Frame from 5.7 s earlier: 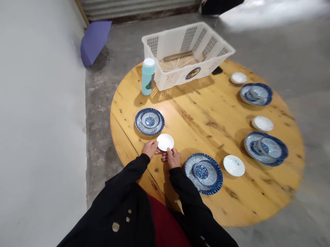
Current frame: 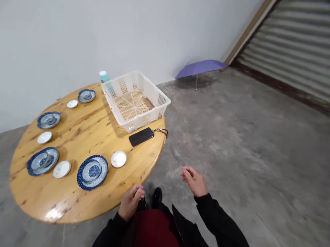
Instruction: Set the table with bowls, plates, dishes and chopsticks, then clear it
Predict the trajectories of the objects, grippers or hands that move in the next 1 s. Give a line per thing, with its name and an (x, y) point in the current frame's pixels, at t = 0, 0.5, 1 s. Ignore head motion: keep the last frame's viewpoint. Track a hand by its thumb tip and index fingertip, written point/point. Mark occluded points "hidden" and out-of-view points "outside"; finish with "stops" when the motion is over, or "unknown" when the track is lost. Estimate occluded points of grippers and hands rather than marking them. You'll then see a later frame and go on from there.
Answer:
left hand: (144, 188)/(145, 190) (126, 172)/(129, 174) (118, 164)/(122, 168)
right hand: (183, 169)/(182, 170) (162, 107)/(162, 106) (147, 105)/(149, 103)

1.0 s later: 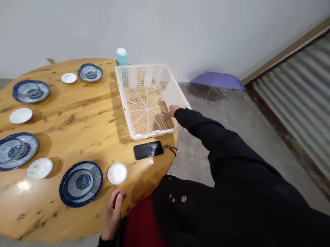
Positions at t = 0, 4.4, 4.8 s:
bundle of wooden chopsticks: (166, 114) (153, 157) (138, 168)
left hand: (122, 193)/(123, 191) (156, 180)/(149, 182) (140, 194)/(145, 196)
right hand: (166, 113)/(170, 111) (137, 165)/(146, 173) (125, 164)/(134, 171)

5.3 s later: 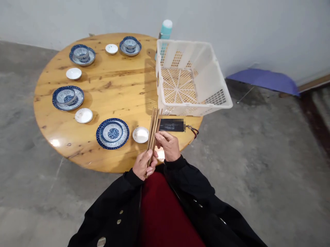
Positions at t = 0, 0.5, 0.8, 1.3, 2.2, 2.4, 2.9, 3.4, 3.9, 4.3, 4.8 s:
bundle of wooden chopsticks: (153, 136) (167, 148) (183, 157) (177, 176) (78, 222) (44, 241) (40, 224) (36, 176) (50, 149) (55, 142) (54, 138)
pair of wooden chopsticks: hidden hidden hidden (187, 170) (148, 168) (129, 178) (112, 151) (121, 133) (142, 137) stops
left hand: (152, 149)/(157, 156) (171, 166)/(169, 169) (188, 175)/(184, 175) (184, 189)/(179, 187) (95, 221)/(100, 216) (64, 237)/(71, 232) (54, 229)/(64, 220) (49, 183)/(58, 181) (59, 158)/(65, 160) (62, 151)/(67, 154) (62, 148)/(67, 150)
right hand: (156, 134)/(156, 138) (173, 147)/(172, 151) (191, 157)/(188, 161) (186, 174)/(187, 177) (148, 158)/(152, 160) (126, 170)/(132, 171) (109, 144)/(113, 146) (119, 126)/(122, 128) (137, 133)/(142, 133) (139, 132)/(140, 133) (144, 131)/(147, 133)

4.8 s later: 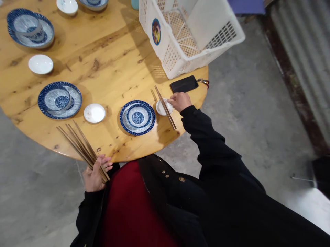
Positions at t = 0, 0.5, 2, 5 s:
bundle of wooden chopsticks: (85, 151) (88, 146) (114, 143) outside
left hand: (103, 156)/(104, 156) (105, 153)/(105, 152) (123, 158)/(128, 157) (3, 149)/(23, 149)
right hand: (166, 102)/(169, 103) (163, 109)/(165, 109) (118, 141)/(125, 144) unknown

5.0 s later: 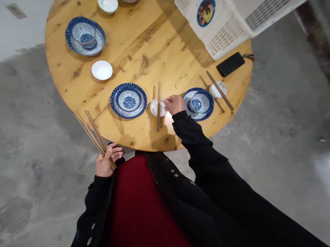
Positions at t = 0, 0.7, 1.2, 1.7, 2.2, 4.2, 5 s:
bundle of wooden chopsticks: (98, 141) (78, 129) (94, 126) (60, 127) (13, 167) outside outside
pair of wooden chopsticks: hidden hidden (96, 121) (66, 129) (70, 103) hidden (91, 68)
left hand: (112, 146)/(116, 145) (92, 139)/(98, 138) (99, 141)/(111, 142) (67, 140)/(86, 138) (29, 164)/(45, 158) outside/(16, 98) outside/(6, 59)

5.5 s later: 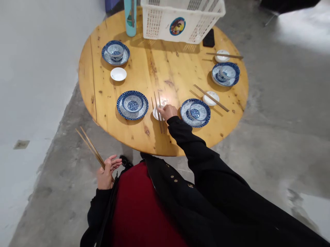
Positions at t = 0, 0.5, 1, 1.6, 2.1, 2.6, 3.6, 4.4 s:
bundle of wooden chopsticks: (95, 152) (98, 148) (98, 147) (104, 143) (100, 146) (101, 144) (116, 129) (100, 103)
left hand: (110, 158)/(116, 157) (113, 153)/(118, 154) (114, 154)/(119, 154) (119, 151)/(122, 152) (115, 151)/(119, 152) (115, 149)/(120, 150) (124, 148)/(131, 153) (67, 169)/(75, 165)
right hand: (159, 109)/(163, 112) (160, 110)/(162, 112) (169, 106)/(170, 109) (169, 124)/(169, 128) (159, 122)/(162, 127) (161, 122)/(162, 126) (118, 136)/(118, 139) (96, 108)/(98, 111)

